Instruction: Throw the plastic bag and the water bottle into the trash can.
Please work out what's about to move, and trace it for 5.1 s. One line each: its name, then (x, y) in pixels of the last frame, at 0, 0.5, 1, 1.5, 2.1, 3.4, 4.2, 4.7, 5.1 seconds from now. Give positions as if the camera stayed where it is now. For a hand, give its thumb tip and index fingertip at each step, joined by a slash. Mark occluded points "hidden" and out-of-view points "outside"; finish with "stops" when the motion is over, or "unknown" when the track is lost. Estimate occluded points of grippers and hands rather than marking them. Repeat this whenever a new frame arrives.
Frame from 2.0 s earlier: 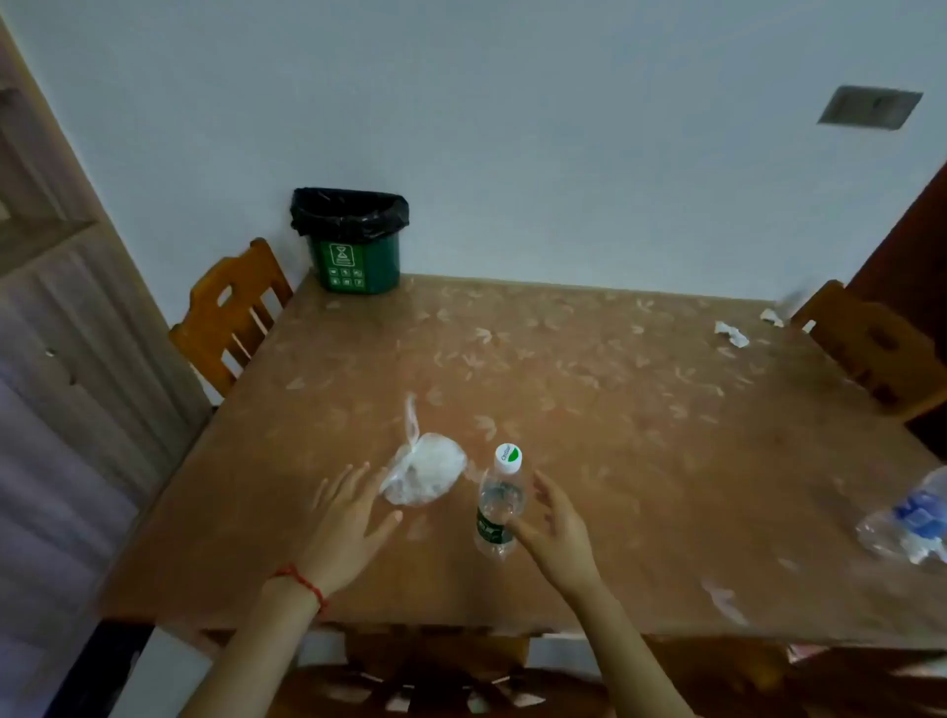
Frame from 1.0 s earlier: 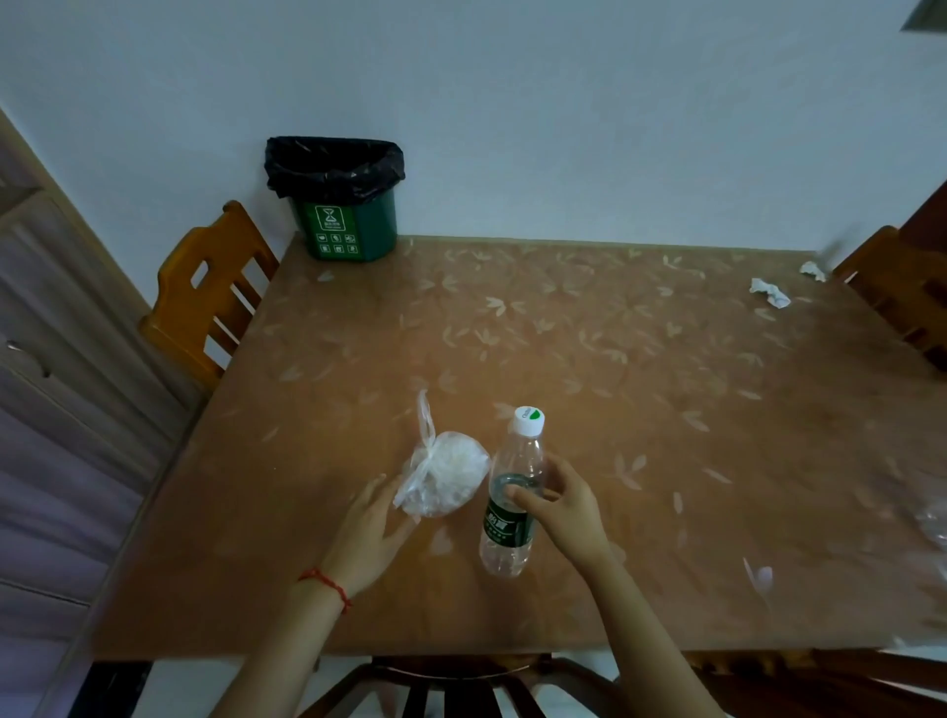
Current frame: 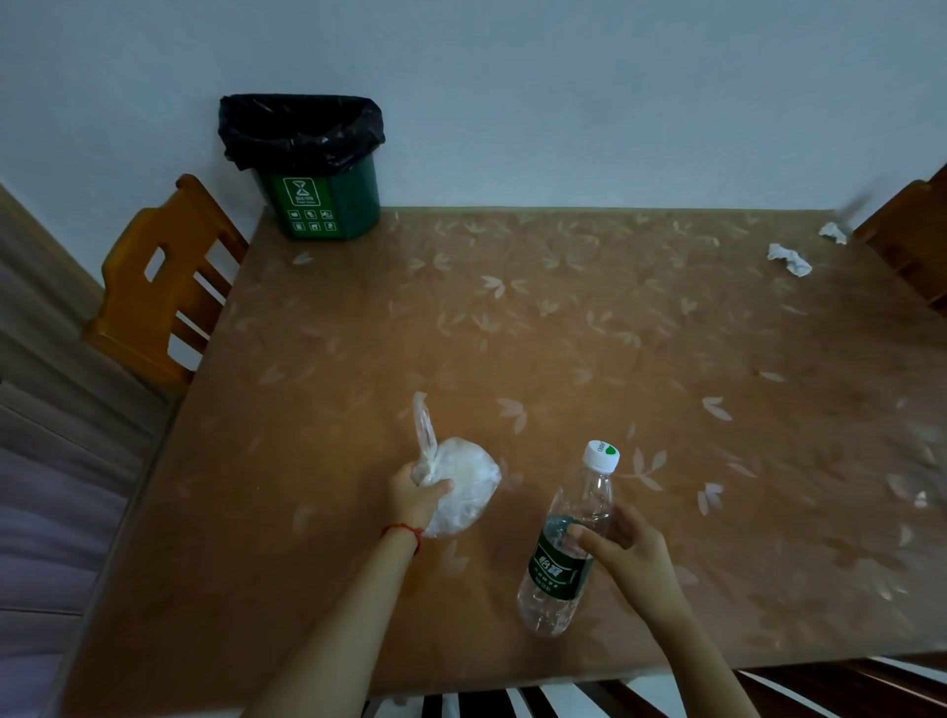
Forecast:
knotted white plastic bag: (460, 481) (432, 497) (307, 580) outside hidden outside outside outside outside
green-label water bottle: (567, 545) (543, 557) (459, 583) (221, 710) outside outside outside outside outside
left hand: (454, 481)/(435, 467) (416, 497)/(400, 497) (285, 582)/(260, 592) outside unknown
right hand: (571, 530)/(580, 501) (548, 540)/(555, 510) (461, 565)/(460, 534) (205, 716)/(204, 619) outside outside outside outside outside

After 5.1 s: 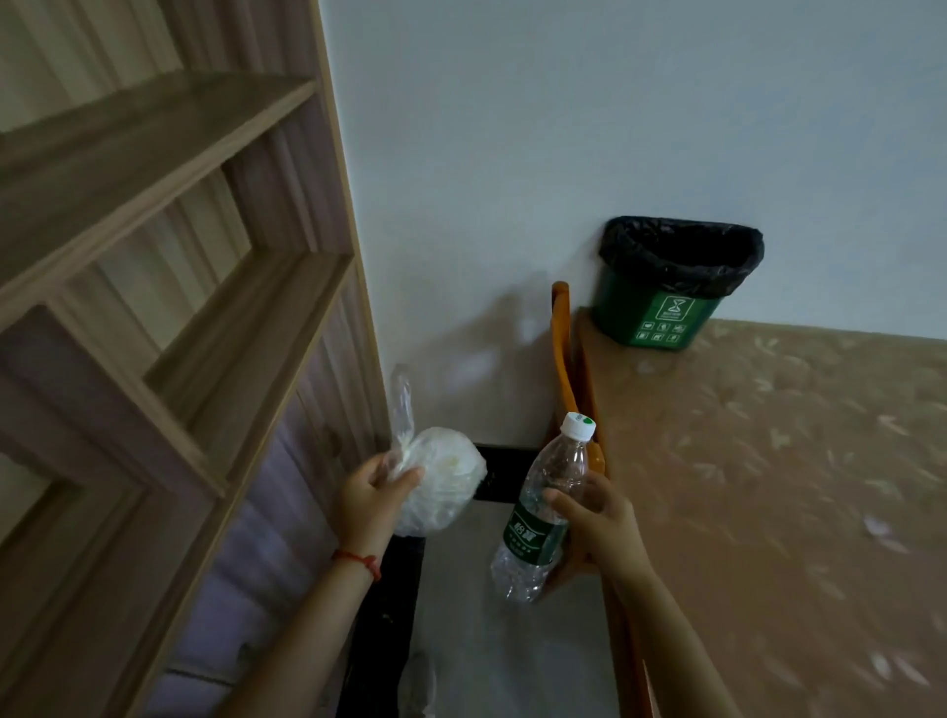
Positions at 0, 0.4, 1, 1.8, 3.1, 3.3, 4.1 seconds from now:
knotted white plastic bag: (438, 477) (444, 388) (473, 308) (566, 269) (606, 272) (605, 273) (674, 226)
green-label water bottle: (540, 514) (516, 410) (523, 326) (594, 286) (723, 217) (720, 222) hidden
left hand: (421, 467)/(410, 465) (427, 364)/(420, 360) (462, 280)/(452, 282) (552, 232)/(543, 227) (596, 228)/(585, 232) (596, 230)/(581, 234) (662, 194)/(639, 196)
right hand: (546, 494)/(554, 472) (518, 382)/(527, 368) (528, 293)/(536, 287) (607, 256)/(616, 258) (742, 181)/(747, 203) (731, 185)/(746, 210) (707, 245)/(729, 260)

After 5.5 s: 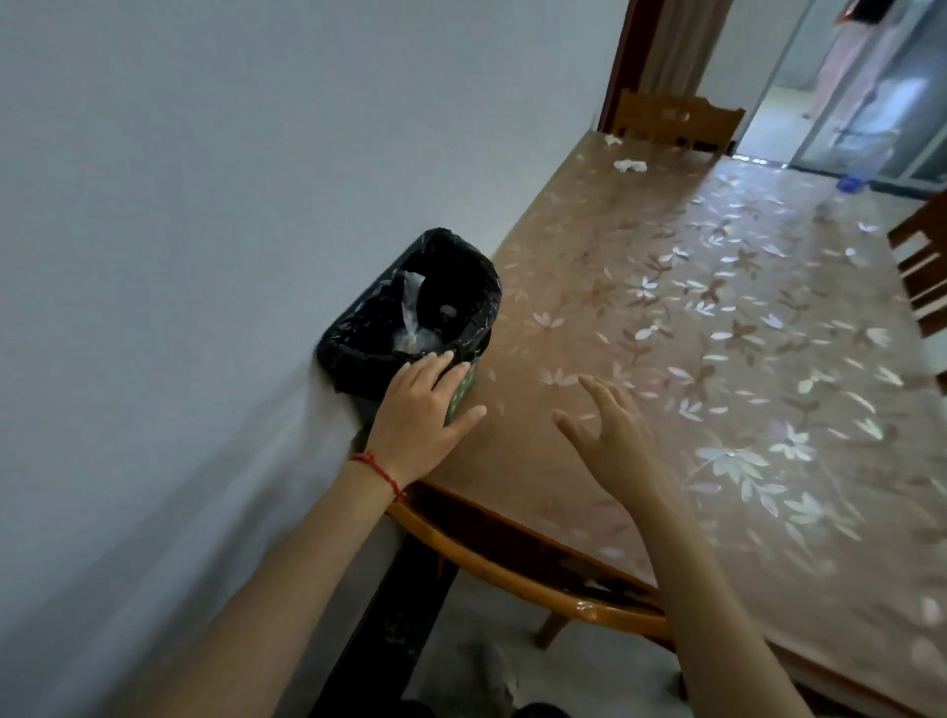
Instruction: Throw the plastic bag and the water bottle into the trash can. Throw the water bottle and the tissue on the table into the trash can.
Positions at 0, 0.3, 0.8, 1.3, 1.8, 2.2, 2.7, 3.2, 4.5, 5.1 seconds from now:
left hand: (482, 402)/(464, 356) (526, 455)/(513, 403) (654, 528)/(644, 471) (917, 682)/(924, 619) outside outside outside outside outside outside
right hand: (554, 409)/(580, 370) (596, 464)/(629, 425) (744, 576)/(788, 538) outside outside outside unknown

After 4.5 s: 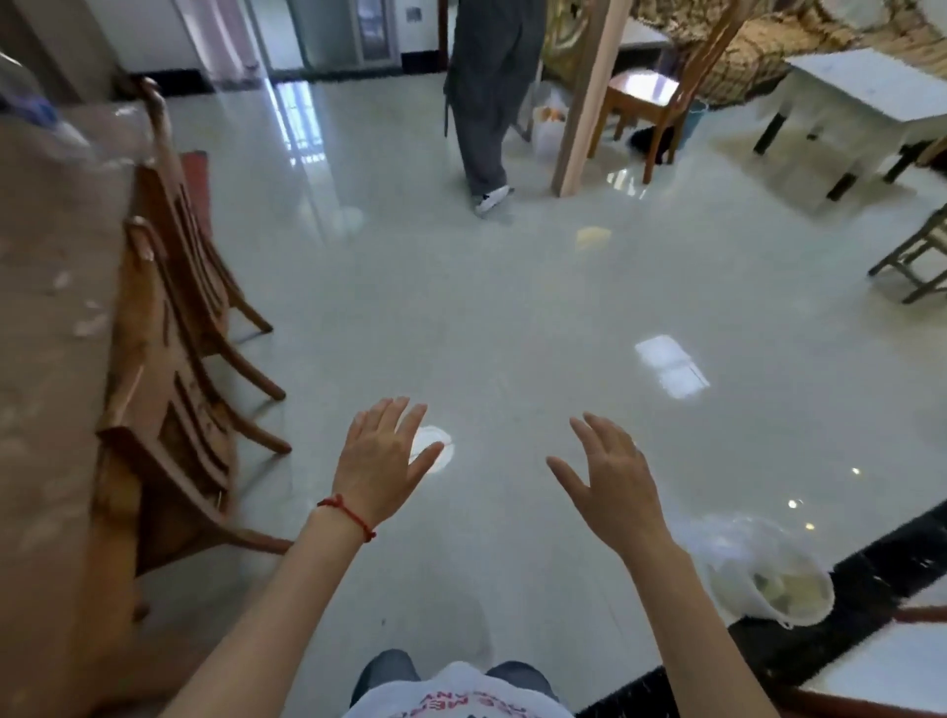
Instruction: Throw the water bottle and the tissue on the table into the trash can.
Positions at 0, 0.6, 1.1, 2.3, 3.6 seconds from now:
left hand: (446, 430)/(415, 420) (359, 363)/(331, 353) (336, 243)/(318, 228) (287, 49)/(274, 69) (183, 31)/(173, 63)
right hand: (552, 456)/(574, 417) (460, 364)/(472, 332) (410, 239)/(423, 220) (333, 58)/(340, 52) (199, 27)/(180, 25)

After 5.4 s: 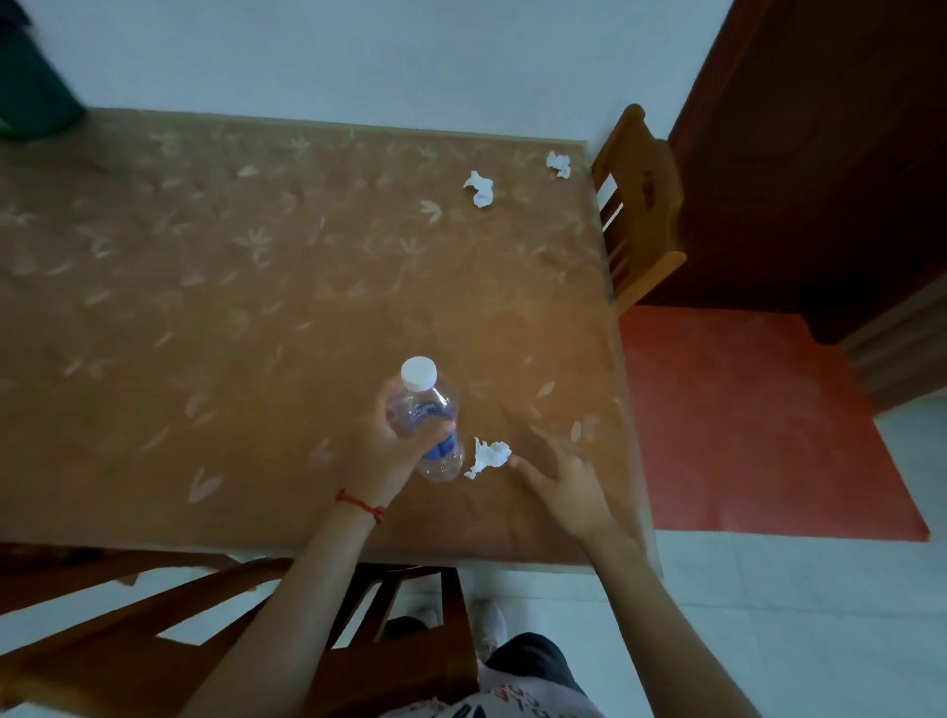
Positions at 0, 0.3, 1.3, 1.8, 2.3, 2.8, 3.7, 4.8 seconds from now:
blue-label water bottle: (431, 425) (363, 451) (297, 497) (178, 557) outside outside outside outside
crumpled white tissue: (490, 456) (487, 455) (461, 434) (363, 440) (68, 623) outside outside outside
left hand: (456, 424)/(419, 376) (387, 453)/(343, 400) (312, 496)/(262, 453) (159, 564)/(69, 548) outside unknown
right hand: (510, 458)/(525, 424) (486, 450)/(503, 459) (453, 424)/(460, 425) (347, 444)/(348, 434) outside outside outside outside

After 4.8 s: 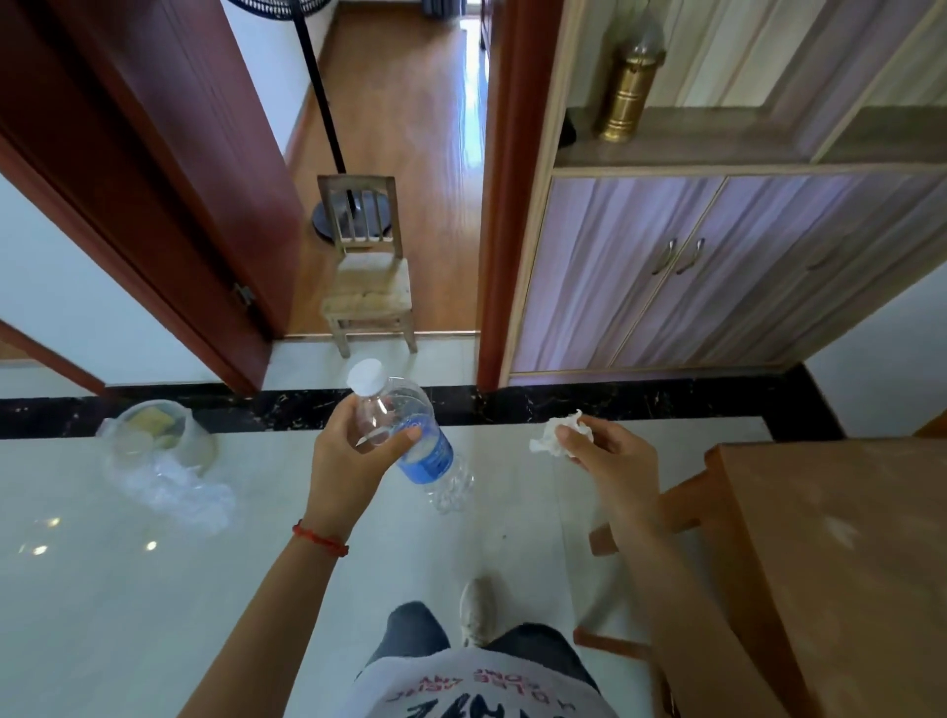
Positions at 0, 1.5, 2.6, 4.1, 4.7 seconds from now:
blue-label water bottle: (416, 440) (686, 225) (923, 198) outside outside
crumpled white tissue: (561, 435) (740, 297) outside outside outside
left hand: (412, 427)/(390, 394) (694, 223)/(710, 199) (931, 194)/outside outside outside
right hand: (558, 426)/(566, 419) (743, 294)/(745, 292) outside outside outside

